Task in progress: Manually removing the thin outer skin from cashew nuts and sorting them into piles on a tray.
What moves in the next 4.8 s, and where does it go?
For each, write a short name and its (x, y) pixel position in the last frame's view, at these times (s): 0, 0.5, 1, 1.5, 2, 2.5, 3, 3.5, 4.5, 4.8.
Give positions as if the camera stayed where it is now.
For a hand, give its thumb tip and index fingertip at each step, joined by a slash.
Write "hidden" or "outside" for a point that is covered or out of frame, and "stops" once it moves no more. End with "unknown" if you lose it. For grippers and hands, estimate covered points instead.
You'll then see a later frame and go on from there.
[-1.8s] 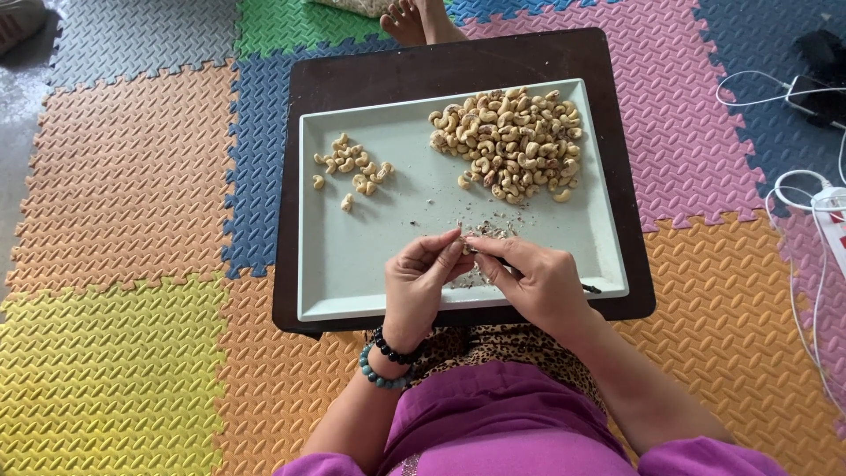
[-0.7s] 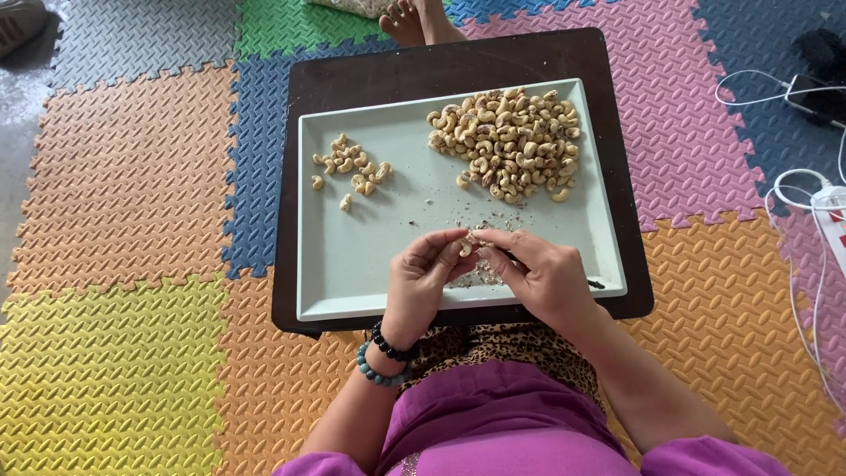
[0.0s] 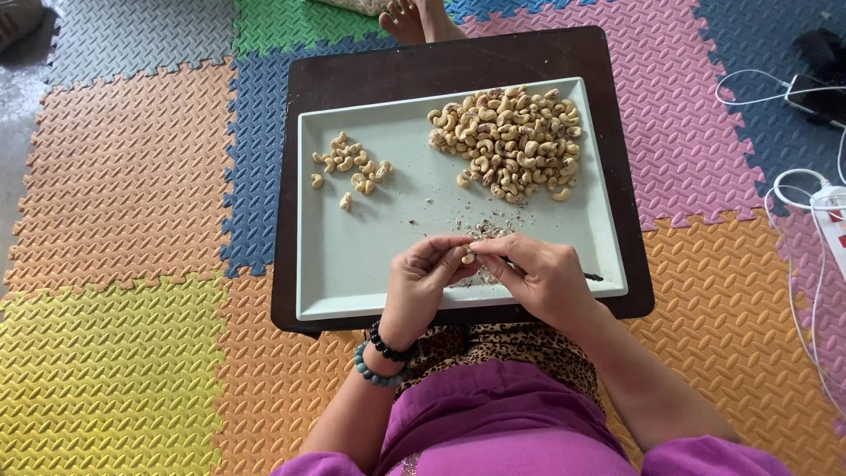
left hand: (459, 248)/(465, 239) (461, 250)/(469, 238) (470, 259)/(473, 232) stops

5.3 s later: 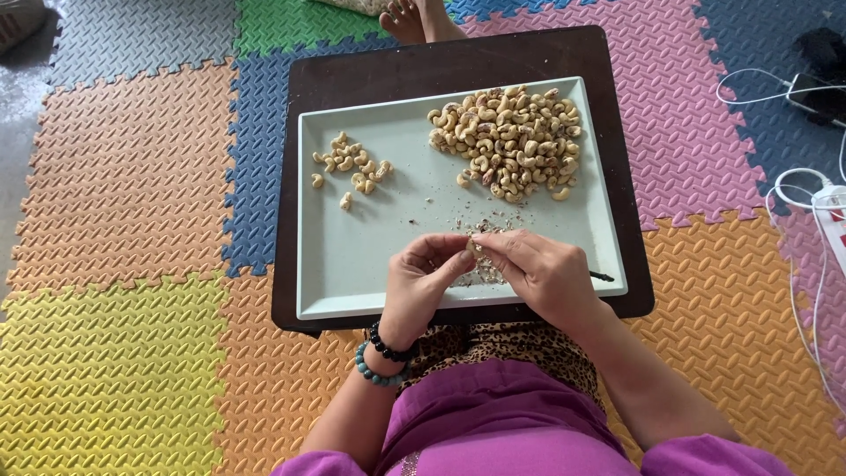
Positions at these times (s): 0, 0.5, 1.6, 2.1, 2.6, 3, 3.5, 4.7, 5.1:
thin black peeling knife: (539, 260) (541, 258) (565, 251) (567, 252) (551, 258) (533, 267) stops
cashew nut: (471, 246) (472, 247) hidden hidden (386, 177) stops
left hand: (471, 256)/(465, 240) (471, 255)/(465, 241) (395, 178)/(398, 156) (470, 182)/(458, 176) (483, 246)/(480, 222) (475, 256)/(473, 230) stops
right hand: (488, 248)/(478, 241) (491, 251)/(478, 244) (518, 231)/(512, 221) (516, 237)/(516, 215) (509, 237)/(503, 222) (489, 253)/(482, 238) stops

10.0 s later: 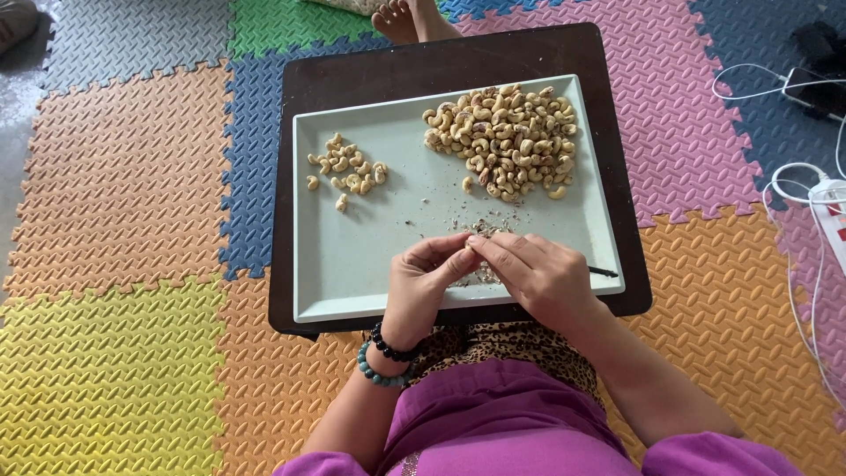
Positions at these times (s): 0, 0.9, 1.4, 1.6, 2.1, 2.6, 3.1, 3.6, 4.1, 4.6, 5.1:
thin black peeling knife: (542, 259) (533, 260) (531, 262) (528, 265) (532, 262) (540, 259) (560, 252) (560, 253) (533, 266) (538, 268) (524, 266)
cashew nut: (469, 245) (468, 237) (471, 239) (472, 242) (470, 244) (472, 242) (429, 213) (389, 185) stops
cashew nut: (467, 184) (467, 184) (467, 184) (467, 184) (467, 184) (467, 184) (467, 184) (478, 201) (472, 239) stops
left hand: (471, 255)/(467, 235) (469, 254)/(466, 230) (470, 253)/(468, 228) (472, 255)/(468, 229) (472, 255)/(468, 235) (481, 257)/(470, 234) (444, 177)/(442, 166) (479, 209)/(479, 191) (465, 247)/(469, 222) (471, 249)/(472, 231) (463, 244)/(464, 237)
right hand: (489, 255)/(472, 240) (486, 247)/(475, 236) (487, 246)/(477, 232) (487, 253)/(479, 230) (478, 252)/(469, 240) (494, 241)/(485, 231) (516, 233)/(510, 220) (517, 232)/(512, 221) (491, 251)/(483, 241) (490, 254)/(481, 247) (486, 247)/(474, 241)

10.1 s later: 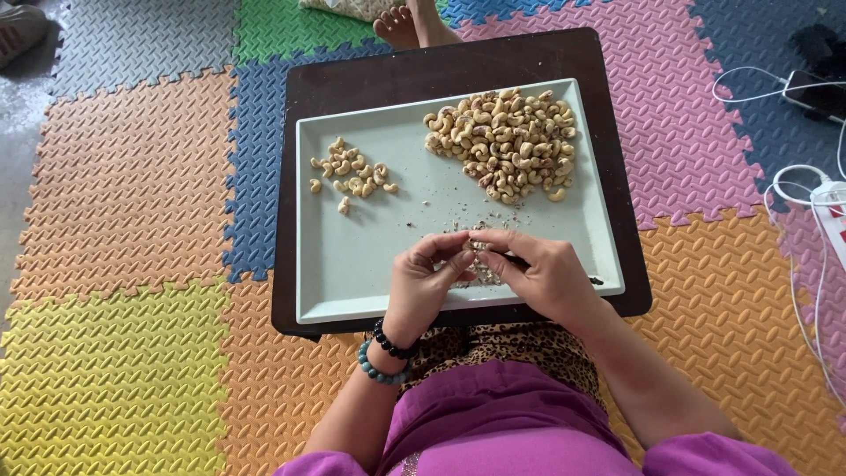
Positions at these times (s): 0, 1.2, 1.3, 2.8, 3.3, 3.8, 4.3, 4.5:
thin black peeling knife: (529, 263) (536, 262) (537, 261) (561, 256) (555, 255) stops
cashew nut: (471, 246) (469, 239) (469, 239) (370, 125) stops
left hand: (472, 255)/(468, 235) (461, 242)/(465, 236) (462, 243)/(465, 236) (434, 146)/(439, 130) (448, 151)/(448, 145) (450, 152)/(448, 142) (452, 155)/(450, 143) (458, 162)/(457, 147)
right hand: (483, 258)/(474, 233) (484, 249)/(474, 232) (484, 248)/(473, 232) (514, 235)/(511, 215) (509, 240)/(509, 216) (508, 240)/(509, 212) (502, 243)/(503, 217) (501, 243)/(501, 215)

